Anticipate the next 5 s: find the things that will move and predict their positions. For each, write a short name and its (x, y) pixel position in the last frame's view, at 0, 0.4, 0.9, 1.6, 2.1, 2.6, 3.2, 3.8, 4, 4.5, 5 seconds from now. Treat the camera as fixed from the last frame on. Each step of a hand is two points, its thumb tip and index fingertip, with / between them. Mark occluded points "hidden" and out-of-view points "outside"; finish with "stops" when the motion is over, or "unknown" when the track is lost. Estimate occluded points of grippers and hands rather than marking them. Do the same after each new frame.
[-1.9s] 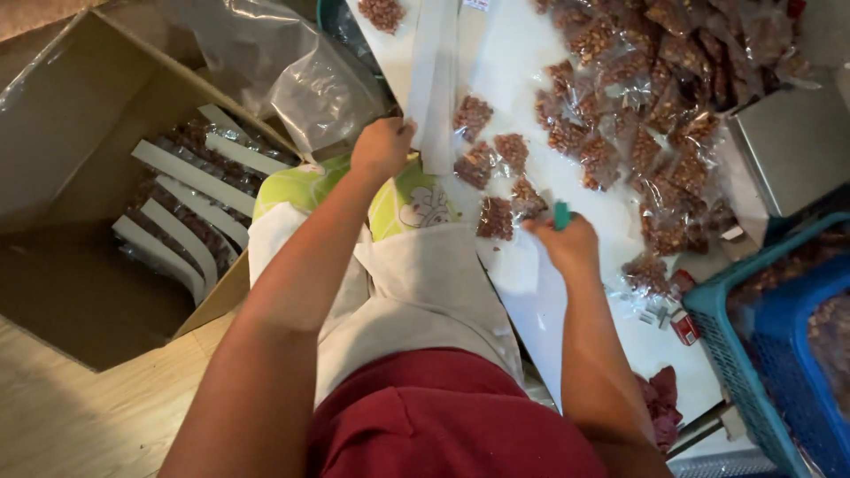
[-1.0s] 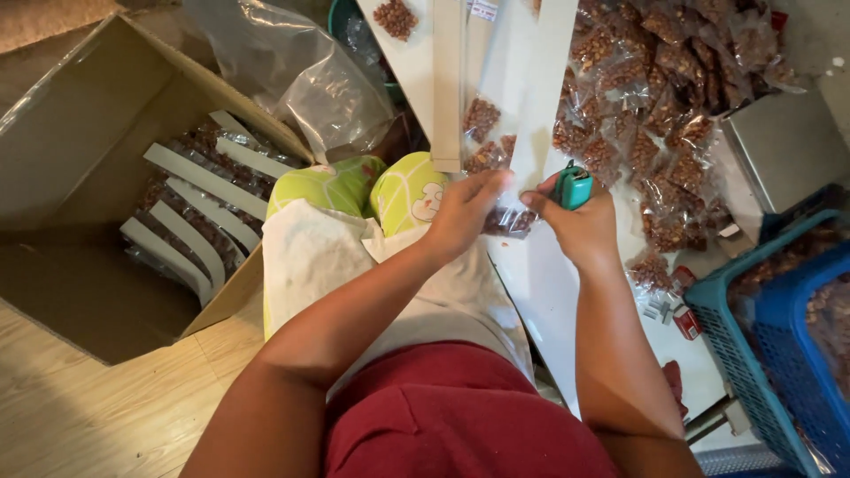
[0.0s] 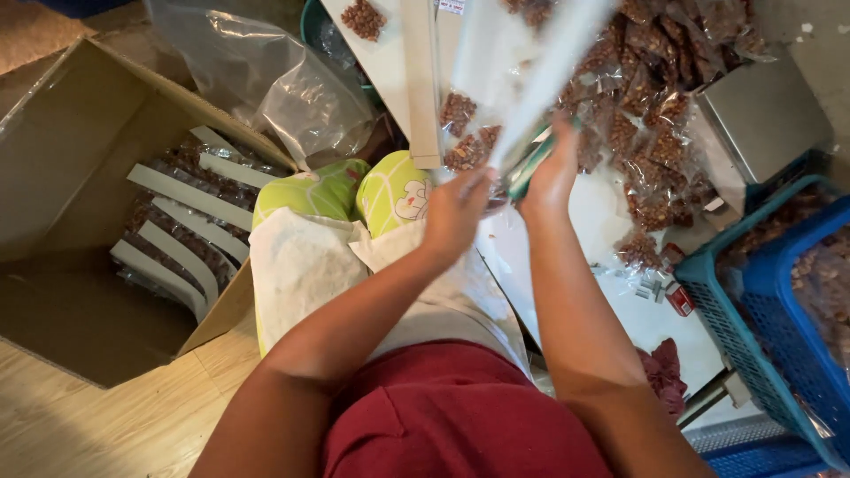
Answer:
teal stapler: (531, 162) (516, 225) (545, 159) (535, 147) (507, 178) (521, 170) (550, 137) (546, 149) (546, 162) (518, 160) (525, 189)
labelled cardboard strip for snack packets: (547, 80) (430, 90) (502, 78) (605, 80) (437, 89) (514, 74) (552, 82) (449, 111) (428, 109) (498, 102) (493, 110)
small clear packet of nuts: (472, 193) (444, 192) hidden hidden hidden hidden hidden hidden hidden hidden hidden
small clear packet of nuts: hidden (513, 190) (478, 195) (453, 198) (437, 200) hidden hidden hidden hidden hidden hidden
small clear packet of nuts: (465, 154) (465, 154) (465, 154) (465, 154) (479, 171) (469, 197) (487, 188) hidden hidden hidden hidden
small clear packet of nuts: (490, 138) (490, 138) (490, 138) (490, 138) (490, 138) (490, 138) (490, 138) (490, 138) (493, 177) (450, 204) (443, 216)
left hand: (484, 179)/(490, 165) (437, 167)/(431, 142) (466, 158)/(478, 158) (492, 175)/(506, 142) (435, 166)/(432, 156) (459, 162)/(468, 162) (484, 168)/(495, 127) (447, 182)/(442, 187) (440, 179)/(430, 173) (453, 167)/(463, 168) (461, 191)/(465, 173)
right hand: (554, 122)/(536, 138) (510, 234)/(521, 217) (516, 169)/(515, 164) (593, 96)/(550, 120) (483, 192)/(507, 186) (490, 190)/(498, 173) (604, 91)/(567, 86) (525, 156)/(542, 158) (528, 174)/(531, 171) (482, 176)/(492, 171) (490, 203)/(485, 178)

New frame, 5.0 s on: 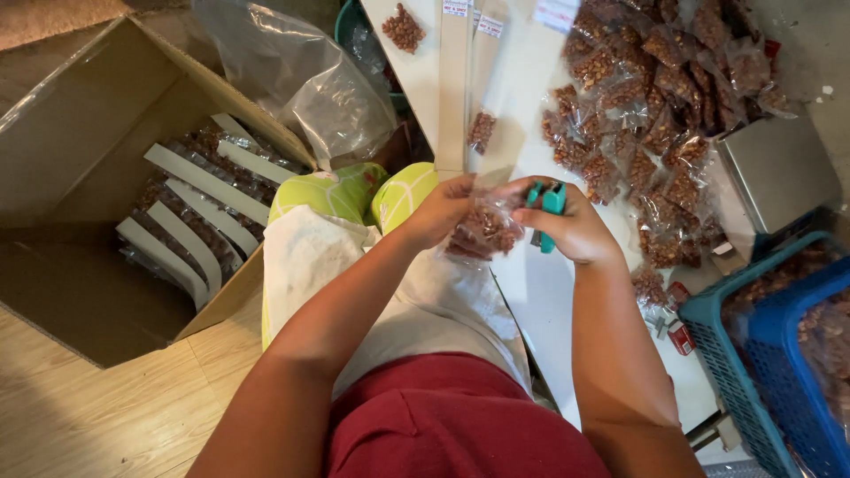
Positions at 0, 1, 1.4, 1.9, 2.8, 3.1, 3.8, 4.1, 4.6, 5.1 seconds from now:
teal stapler: (547, 206) (577, 165) (532, 156) (520, 155) (539, 181) (557, 168) (514, 144) (563, 149) (521, 177) (505, 156)
labelled cardboard strip for snack packets: (521, 126) (538, 111) (584, 100) (467, 150) (503, 141) (517, 134) (455, 166) (447, 178) (482, 157) (500, 150)
small clear packet of nuts: (481, 131) (481, 131) (481, 131) (491, 138) (487, 218) (488, 217) hidden hidden hidden hidden
small clear packet of nuts: hidden hidden hidden hidden hidden hidden hidden (512, 175) (471, 208) hidden
left hand: (480, 202)/(486, 184) (488, 183)/(495, 166) (493, 189)/(505, 145) (456, 196)/(456, 196) (472, 187)/(481, 184) (481, 191)/(487, 162) (448, 194)/(447, 188) (450, 196)/(438, 187) (458, 184)/(462, 170) (476, 189)/(477, 159)
right hand: (511, 217)/(509, 192) (565, 135)/(559, 144) (591, 103)/(556, 122) (499, 168)/(518, 166) (501, 187)/(513, 182) (570, 128)/(558, 139) (513, 159)/(527, 140) (537, 162)/(542, 153) (493, 176)/(496, 171) (541, 112)/(527, 124)

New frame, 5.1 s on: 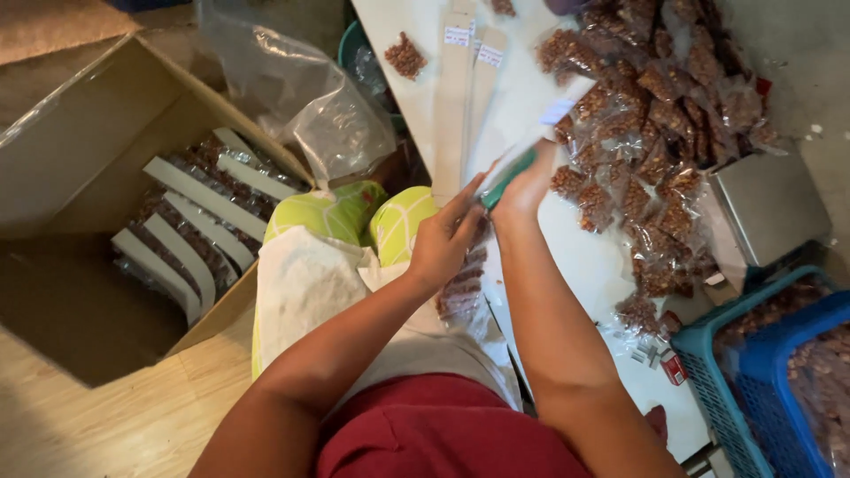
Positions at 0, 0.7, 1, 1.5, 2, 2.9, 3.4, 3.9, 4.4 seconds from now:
teal stapler: (507, 178) (548, 195) (529, 194) (523, 167) (575, 160) (530, 190) (545, 187) (539, 166) (583, 251)
labelled cardboard strip for snack packets: (502, 173) (464, 197) (482, 194) (506, 179) (459, 200) (486, 211) (492, 203) (504, 205) (467, 196)
left hand: (477, 211)/(479, 181) (461, 201)/(455, 189) (468, 193)/(471, 185) (487, 197)/(497, 163) (460, 185)/(456, 189) (488, 189)/(489, 180) (487, 185)/(493, 175) (497, 193)/(509, 157) (470, 161)/(471, 163)
right hand: (543, 137)/(529, 148) (519, 203)/(520, 192) (501, 196)/(506, 189) (569, 130)/(559, 118) (564, 166)/(593, 148) (502, 186)/(510, 187) (508, 187)/(520, 190) (594, 132)/(561, 122) (578, 245)/(584, 229)

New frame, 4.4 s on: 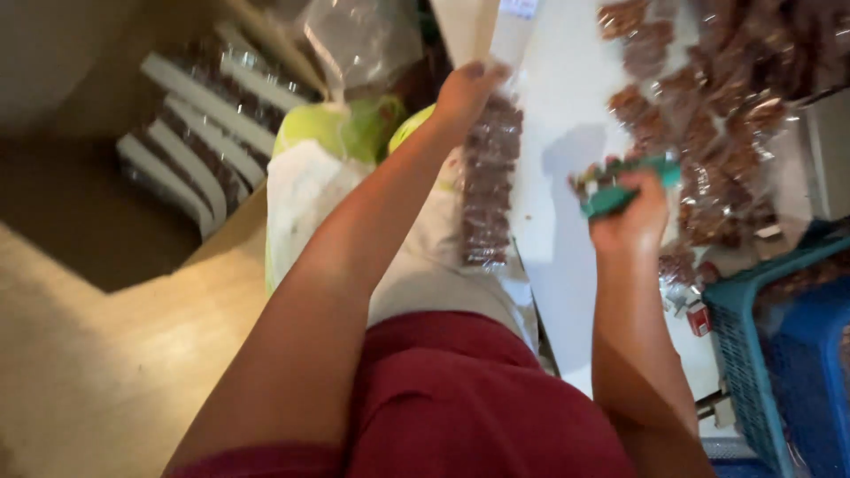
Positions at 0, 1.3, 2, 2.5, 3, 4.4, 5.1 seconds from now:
teal stapler: (624, 186) (498, 228) (626, 93) (630, 117) (634, 92) (635, 77) (624, 68)
labelled cardboard strip for snack packets: (497, 119) (484, 138) (476, 126) (496, 127) (534, 131) (526, 133) (534, 150)
small clear packet of nuts: (620, 19) (620, 19) (620, 19) (547, 142) (543, 137) hidden hidden
left hand: (503, 76)/(504, 79) (489, 96)/(474, 97) (489, 83)/(469, 85) (517, 94)/(516, 73) (539, 89)/(551, 64) (539, 69)/(548, 59) (557, 115)/(578, 72)
right hand: (620, 179)/(630, 160) (498, 244)/(483, 186) (617, 103)/(628, 80) (572, 130)/(593, 115) (626, 55)/(620, 68) (567, 84)/(592, 78) (720, 14)/(674, 26)

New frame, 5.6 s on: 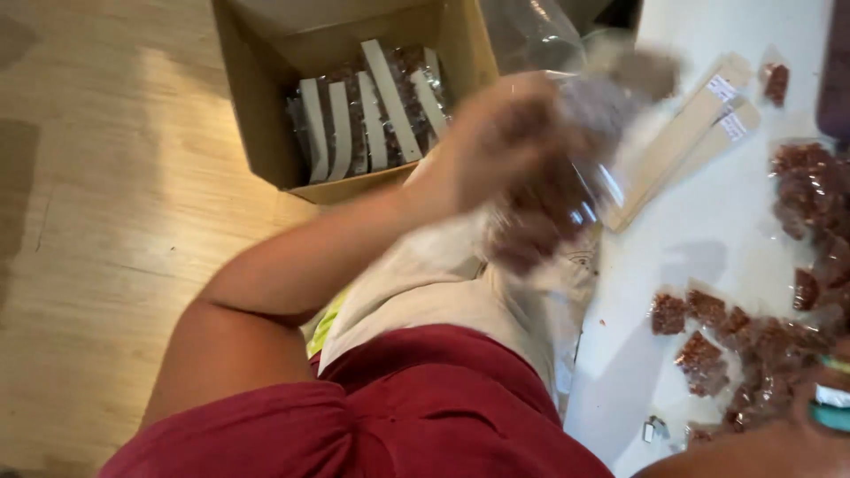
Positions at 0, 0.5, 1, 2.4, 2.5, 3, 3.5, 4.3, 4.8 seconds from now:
teal stapler: (830, 398) (807, 421) (741, 406) (693, 321) (701, 323) (738, 313) (735, 289) (738, 357) (768, 327)
labelled cardboard strip for snack packets: (571, 166) (363, 129) stops
labelled cardboard strip for snack packets: (672, 143) (672, 143) (674, 136) (768, 217) (768, 216) (798, 221) outside (772, 196) outside
small clear packet of nuts: (668, 313) (668, 313) (668, 313) (623, 308) (635, 305) (658, 303) (650, 294) (638, 282) hidden
small clear packet of nuts: hidden hidden hidden hidden hidden hidden hidden (652, 329) (685, 307)
left hand: (559, 143)/(569, 124) (358, 196)/(345, 185) (620, 199)/(609, 174) (665, 265)/(660, 265) (673, 266)/(671, 270) (680, 271)/(683, 260) (702, 287)/(729, 262) (667, 272)/(676, 260) (712, 284)/(719, 272)
right hand: (794, 357)/(811, 370) (840, 405)/(826, 387) (768, 407)/(768, 400) (660, 300)/(665, 308) (665, 293)/(671, 306) (713, 291)/(716, 303) (807, 284)/(760, 278) (701, 336)/(707, 338) (751, 302)/(750, 305)

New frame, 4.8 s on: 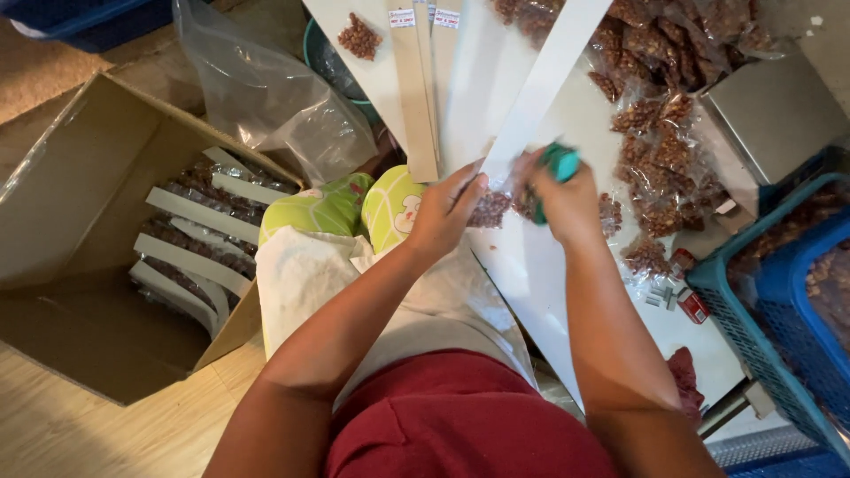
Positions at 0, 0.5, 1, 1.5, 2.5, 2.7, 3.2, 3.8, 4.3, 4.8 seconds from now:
teal stapler: (555, 170) (535, 160) (629, 226) (558, 171) (532, 145) (592, 159) (545, 190) (549, 163) (531, 165) (626, 203)
labelled cardboard strip for snack packets: (545, 86) (600, 90) (510, 90) (539, 86) (496, 104) (429, 128) (480, 121) (519, 103) (583, 104) (446, 146)
small clear packet of nuts: hidden (576, 217) (582, 230) (492, 209) (482, 221) hidden hidden hidden hidden hidden
small clear packet of nuts: hidden hidden (552, 173) hidden hidden (543, 171) (499, 246) (481, 211) hidden hidden
left hand: (485, 180)/(491, 162) (495, 197)/(504, 157) (461, 156)/(476, 157) (481, 179)/(499, 178) (470, 193)/(466, 172) (435, 196)/(433, 197) (462, 188)/(459, 173) (469, 186)/(477, 165) (494, 204)/(500, 163) (449, 192)/(439, 187)
right hand: (530, 163)/(534, 164) (586, 112)/(549, 132) (605, 237)/(621, 239) (514, 182)/(528, 172) (546, 116)/(540, 123) (570, 172)/(587, 173) (514, 209)/(512, 184) (523, 149)/(526, 154) (580, 118)/(550, 141) (611, 214)/(624, 211)

